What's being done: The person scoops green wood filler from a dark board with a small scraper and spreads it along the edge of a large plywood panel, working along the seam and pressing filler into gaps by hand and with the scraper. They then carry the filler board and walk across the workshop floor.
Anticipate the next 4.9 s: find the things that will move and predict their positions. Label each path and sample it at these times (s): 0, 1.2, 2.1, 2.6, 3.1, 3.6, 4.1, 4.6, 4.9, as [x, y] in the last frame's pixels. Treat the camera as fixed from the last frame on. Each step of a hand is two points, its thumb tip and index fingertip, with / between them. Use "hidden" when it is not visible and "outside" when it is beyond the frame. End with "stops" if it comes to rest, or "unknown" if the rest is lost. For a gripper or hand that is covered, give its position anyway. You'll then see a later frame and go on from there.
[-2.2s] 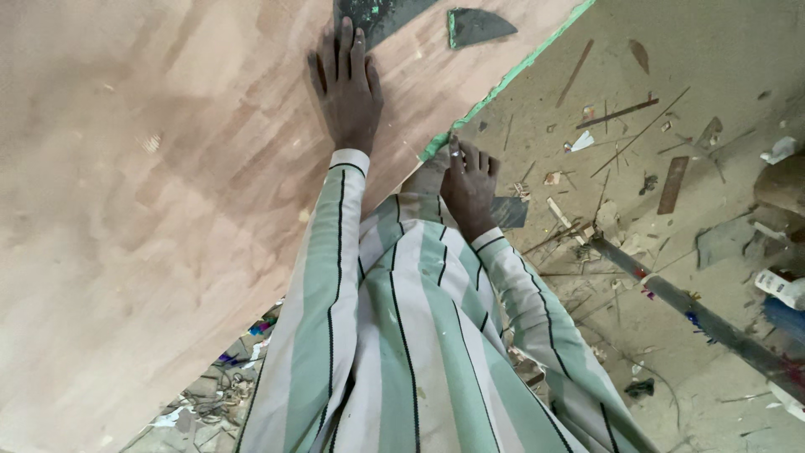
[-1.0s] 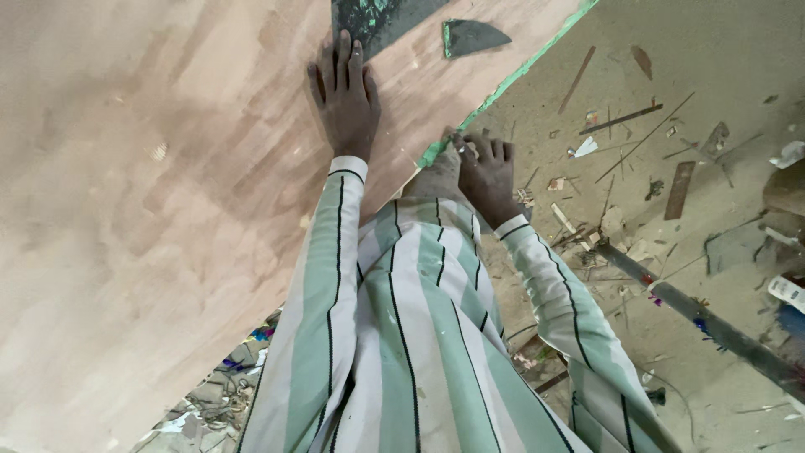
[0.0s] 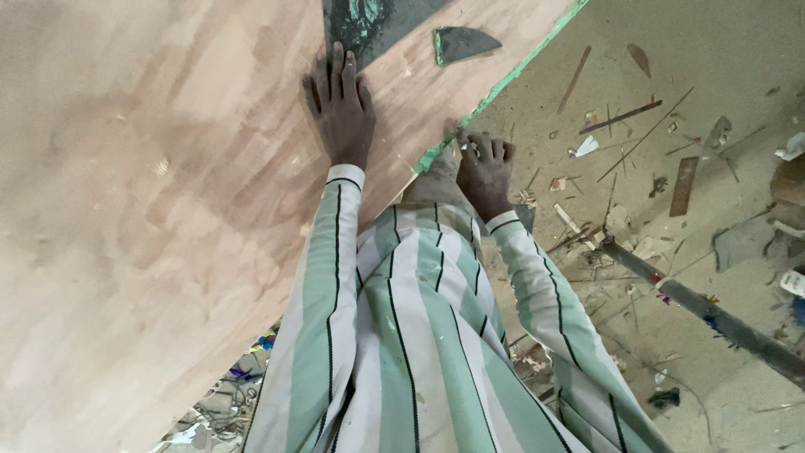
right hand: [469, 149]/[457, 117] [480, 142]/[485, 98] [477, 126]/[473, 105] [478, 131]/[471, 126] [453, 149]/[445, 126] [446, 159]/[430, 134] [435, 180]/[413, 149] [429, 162]/[430, 162] [408, 158]/[411, 158]

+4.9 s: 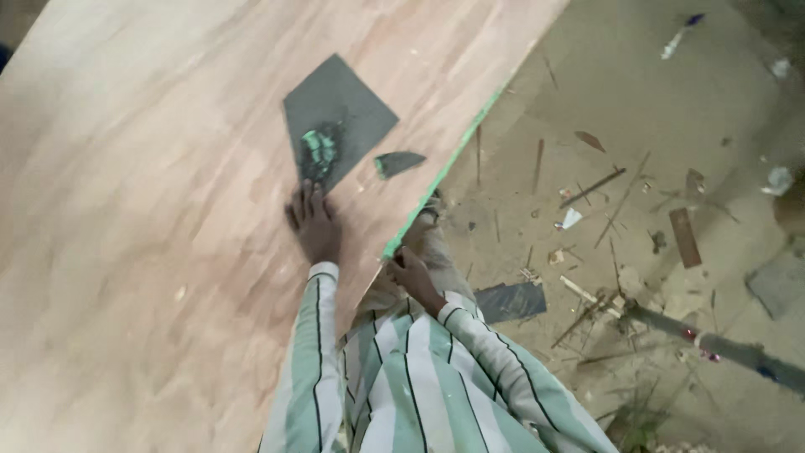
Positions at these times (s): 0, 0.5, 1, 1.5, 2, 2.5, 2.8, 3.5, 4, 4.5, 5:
dark gray filler board: [335, 116] [335, 116] [335, 116] [335, 116] [335, 116] [335, 116] [335, 116] [335, 116] [306, 133] [343, 222] [299, 348]
small curved scraper: [398, 164] [398, 164] [398, 164] [398, 164] [398, 164] [398, 164] [398, 164] [398, 164] [398, 161] [340, 161] [275, 323]
left hand: [325, 189]/[314, 175] [322, 196]/[312, 181] [315, 205]/[304, 192] [313, 208]/[301, 196] [313, 210]/[302, 197] [313, 210]/[301, 197] [313, 209]/[301, 196] [315, 185]/[275, 180] [322, 183]/[275, 188] [386, 256]/[358, 253] [361, 358]/[330, 358]
right hand: [380, 253]/[384, 253] [393, 247]/[394, 258] [484, 153]/[477, 150] [470, 114]/[473, 126] [476, 108]/[477, 120] [503, 73]/[497, 87] [518, 47]/[508, 64] [352, 132]/[347, 122] [410, 169]/[401, 140] [342, 159]/[338, 156] [282, 315]/[268, 312]

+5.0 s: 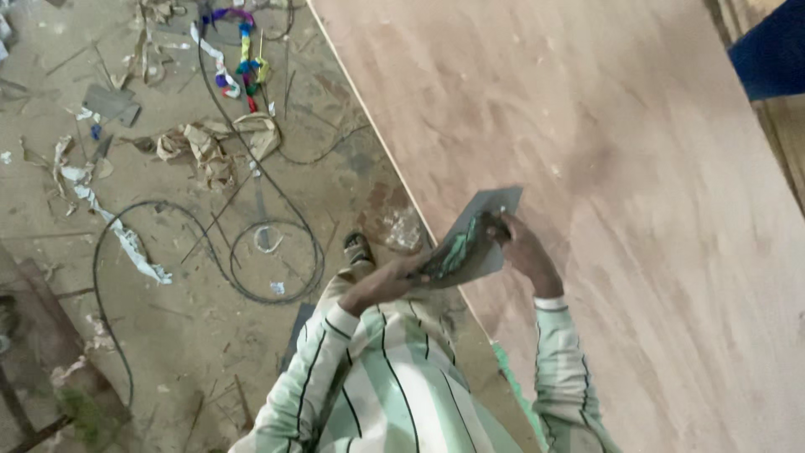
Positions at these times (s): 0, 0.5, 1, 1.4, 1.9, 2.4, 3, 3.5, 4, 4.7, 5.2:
dark gray filler board: [470, 242] [408, 139] [423, 30] outside outside stops
small curved scraper: [496, 230] [428, 138] [407, 74] outside outside outside outside outside outside stops
left hand: [426, 282]/[436, 252] [378, 178]/[390, 153] [378, 68]/[390, 65] [410, 9]/[413, 12] outside outside outside outside outside outside outside
right hand: [488, 229]/[491, 215] [444, 140]/[434, 120] [427, 79]/[412, 64] outside outside outside outside outside outside outside outside

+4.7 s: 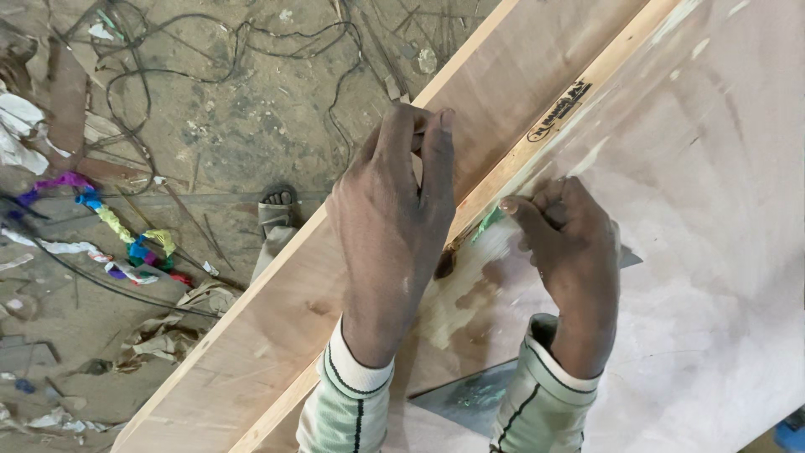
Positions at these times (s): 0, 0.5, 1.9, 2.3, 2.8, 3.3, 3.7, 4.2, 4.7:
left hand: [440, 120]/[425, 138] [442, 123]/[430, 136] [465, 121]/[451, 135] [469, 121]/[452, 129] [473, 122]/[451, 131] [470, 119]/[450, 129] [479, 117]/[451, 130] [474, 114]/[449, 126] [478, 116]/[453, 132]
right hand: [510, 204]/[532, 216] [501, 233]/[547, 217] [483, 254]/[502, 265] [480, 263]/[498, 264] [503, 258]/[495, 264] [508, 292]/[500, 250] [473, 307]/[471, 257] [509, 323]/[502, 278] [464, 311]/[475, 261]

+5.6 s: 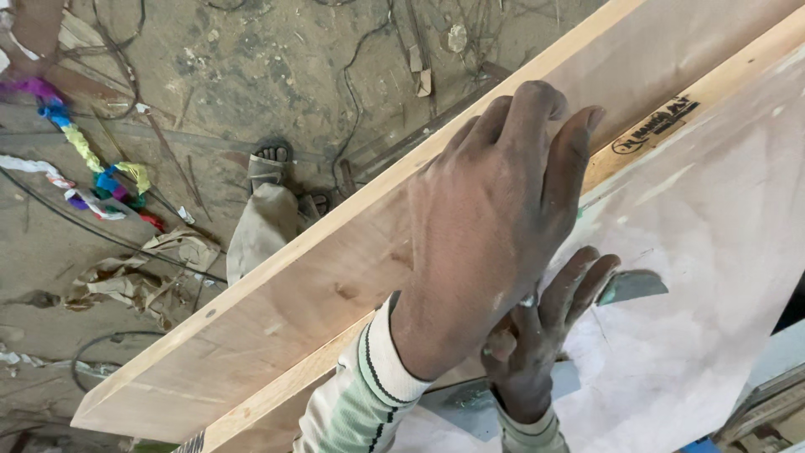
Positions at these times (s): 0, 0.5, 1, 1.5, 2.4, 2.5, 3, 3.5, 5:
small curved scraper: [631, 286] [631, 286] [631, 286] [623, 317] [518, 265] [512, 266] [558, 308] [506, 270] [541, 269]
left hand: [593, 113]/[547, 122] [583, 117]/[541, 124] [546, 102]/[513, 123] [530, 112]/[512, 114] [535, 71]/[518, 81] [525, 70]/[509, 79] [511, 72]/[495, 78] [507, 80]/[490, 86] [467, 78]/[459, 87]
right hand: [505, 341]/[518, 254] [485, 345]/[513, 279] [600, 330]/[608, 322] [614, 330]/[625, 342] [508, 310]/[500, 284] [512, 324]/[497, 284] [559, 328]/[582, 306] [531, 280]/[513, 298] [551, 289]/[559, 299]

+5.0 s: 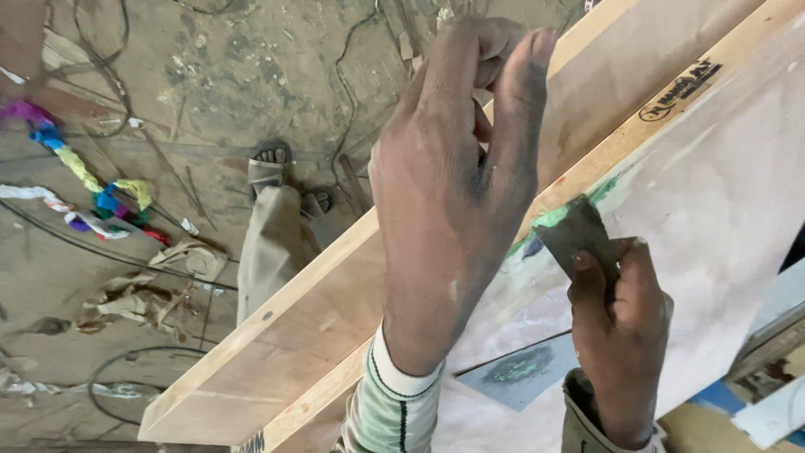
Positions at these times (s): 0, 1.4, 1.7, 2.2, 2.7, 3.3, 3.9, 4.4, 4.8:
small curved scraper: [579, 239] [554, 297] [624, 269] [542, 264] [544, 279] [617, 270] [612, 272] [698, 161] [711, 160]
left hand: [528, 60]/[510, 70] [459, 87]/[469, 56] [454, 72]/[459, 57] [473, 66]/[468, 65] [464, 40]/[459, 65] [536, 50]/[508, 77] [526, 79]/[501, 80] [563, 109]/[536, 88] [568, 109]/[542, 84]
right hand: [583, 259]/[592, 267] [570, 301]/[556, 296] [608, 289]/[618, 277] [573, 276]/[558, 250] [587, 321]/[584, 308] [630, 314]/[638, 284] [595, 285]/[621, 269] [674, 159]/[671, 164] [688, 151]/[693, 153]

